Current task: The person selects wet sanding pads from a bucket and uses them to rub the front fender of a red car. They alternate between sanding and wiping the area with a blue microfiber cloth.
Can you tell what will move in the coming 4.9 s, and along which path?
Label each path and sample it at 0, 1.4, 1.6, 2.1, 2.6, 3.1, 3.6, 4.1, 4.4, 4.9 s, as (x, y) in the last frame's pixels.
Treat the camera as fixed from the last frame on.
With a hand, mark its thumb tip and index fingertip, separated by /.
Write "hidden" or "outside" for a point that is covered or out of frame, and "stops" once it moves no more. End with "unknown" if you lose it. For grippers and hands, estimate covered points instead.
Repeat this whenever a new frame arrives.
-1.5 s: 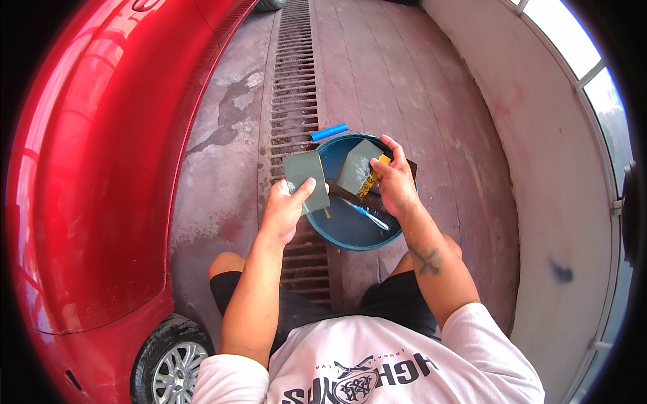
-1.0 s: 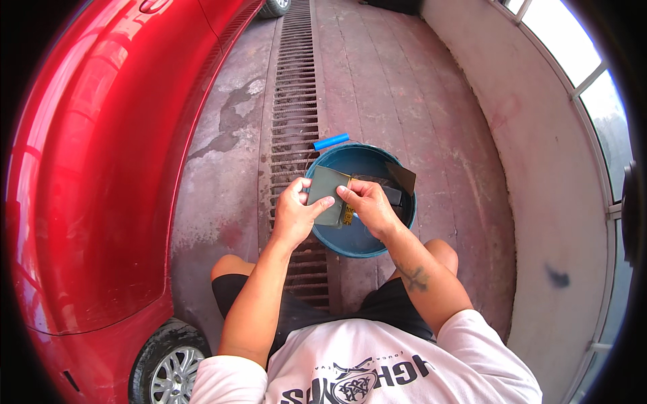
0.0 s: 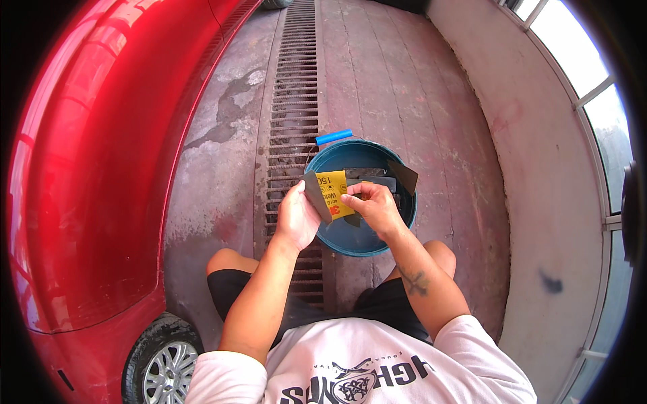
yellow-backed grey sandpaper sheet: (353, 216) (362, 183) (360, 186) (345, 194) (385, 167) (337, 193) (344, 192) (350, 200) (350, 194) (348, 191)
yellow-backed grey sandpaper sheet: (329, 195) (298, 180) (309, 176) (306, 178) (321, 183) hidden hidden hidden hidden hidden
left hand: (301, 180)/(325, 173) (279, 173)/(281, 169) (291, 172)/(294, 165) (310, 182)/(318, 169) (295, 175)/(308, 163) (300, 177)/(315, 170) (329, 180)/(322, 172) (335, 196)/(329, 192) (337, 184)/(334, 184) (332, 181)/(335, 184)
right hand: (340, 195)/(344, 193) (357, 176)/(369, 152) (350, 182)/(362, 169) (352, 188)/(364, 182) (394, 156)/(397, 141) (350, 183)/(354, 167) (352, 192)/(366, 177) (357, 205)/(368, 191) (361, 188)/(361, 189) (369, 180)/(373, 172)

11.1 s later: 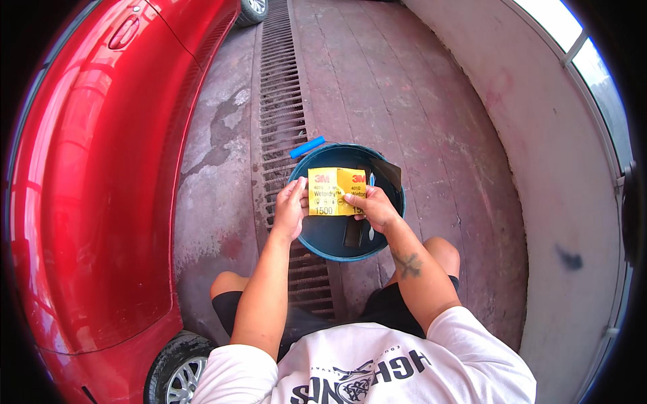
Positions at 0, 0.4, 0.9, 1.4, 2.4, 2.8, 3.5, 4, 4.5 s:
yellow-backed grey sandpaper sheet: (337, 192) (337, 188) (339, 188) (340, 187) (349, 209) (356, 201) (371, 193) (369, 216) (384, 214)
blue microfiber cloth: hidden hidden hidden hidden hidden hidden (334, 198) (339, 207) (358, 202)
left hand: (305, 180)/(311, 181) (322, 196)/(313, 180) (318, 182)/(320, 183) (326, 174)/(332, 184) (334, 227)/(331, 217) (344, 216)/(340, 208) (332, 175)/(326, 184) (343, 188)/(344, 185) (360, 207)/(366, 186)
right hand: (344, 196)/(342, 193) (348, 193)/(344, 191) (351, 191)/(338, 185) (345, 196)/(335, 194) (367, 222)/(368, 216) (371, 217)/(371, 213) (369, 214)/(375, 205) (373, 213)/(371, 194) (374, 199)/(371, 193)

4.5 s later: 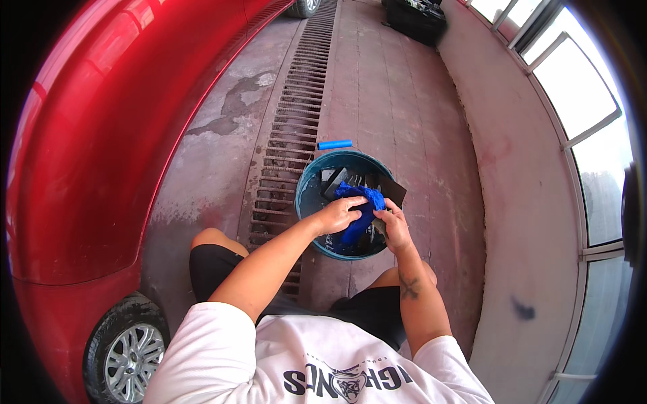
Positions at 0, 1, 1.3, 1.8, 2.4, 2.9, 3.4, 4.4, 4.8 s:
yellow-backed grey sandpaper sheet: (380, 226) (399, 234) (394, 227) (365, 227) (377, 225) (388, 223) (418, 291) (373, 369) (351, 398)
blue microfiber cloth: (360, 209) (376, 218) (370, 211) (336, 213) (324, 239) (333, 222) (276, 206) hidden hidden
left hand: (360, 214)/(370, 198) (329, 225)/(343, 203) (334, 186)/(333, 191) (339, 199)/(335, 197) (337, 242)/(322, 224) (343, 222)/(336, 219) (255, 169)/(283, 178) unknown
right hand: (375, 211)/(374, 205) (404, 213)/(390, 196) (394, 207)/(380, 187) (356, 215)/(357, 211) (344, 242)/(345, 236) (400, 201)/(381, 203) (428, 280)/(421, 274) outside (349, 398)/(349, 387)

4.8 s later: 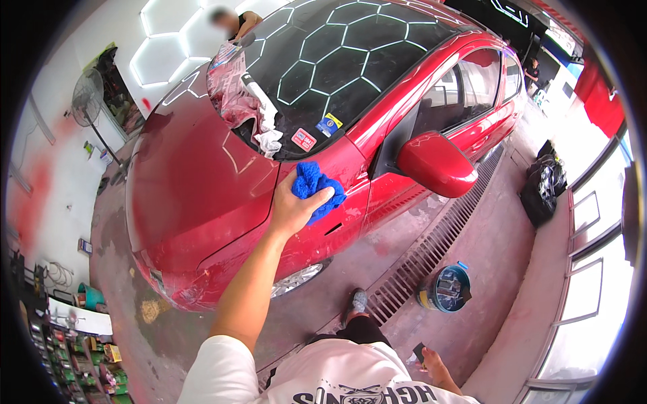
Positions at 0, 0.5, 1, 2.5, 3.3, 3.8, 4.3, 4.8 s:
yellow-backed grey sandpaper sheet: (420, 352) (414, 291) (368, 193) (345, 159) (329, 162) (339, 157) (333, 161) (326, 165)
blue microfiber cloth: (318, 191) (350, 155) (302, 177) stops
left hand: (330, 189)/(318, 183) (364, 174)/(361, 154) (315, 200)/(309, 178) (311, 199)/(306, 173) (310, 193)/(305, 169) stops
right hand: (422, 349)/(419, 349) (410, 286)/(411, 289) (372, 209)/(369, 198) (344, 176)/(342, 150) (327, 180)/(330, 158) (335, 173)/(337, 152) (335, 171)/(338, 149) (331, 179)/(331, 157)

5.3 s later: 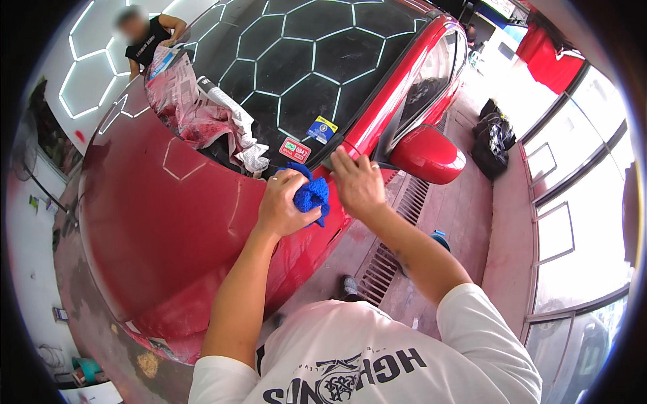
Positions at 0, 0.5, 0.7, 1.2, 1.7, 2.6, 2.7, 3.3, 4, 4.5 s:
yellow-backed grey sandpaper sheet: (335, 163) (344, 168) (335, 176) (325, 179) (321, 188) (290, 194) (293, 194) (298, 210) (288, 194) (305, 202)
blue microfiber cloth: (308, 193) (277, 187) (264, 199) (263, 196) (265, 198) (239, 196) stops
left hand: (316, 206)/(306, 185) (272, 181)/(267, 171) (254, 191)/(254, 184) (258, 186)/(247, 185) (282, 206)/(258, 193) (256, 195)/(234, 194) (256, 196)/(234, 195) (256, 196)/(234, 194) (259, 196)/(233, 194) (261, 196)/(236, 194)
right hand: (334, 183)/(333, 161) (353, 180)/(338, 161) (345, 188)/(328, 171) (337, 190)/(319, 177) (331, 198)/(314, 185) (303, 205)/(288, 191) (306, 206)/(291, 191) (305, 212)/(288, 196) (303, 210)/(285, 194) (311, 212)/(296, 194)

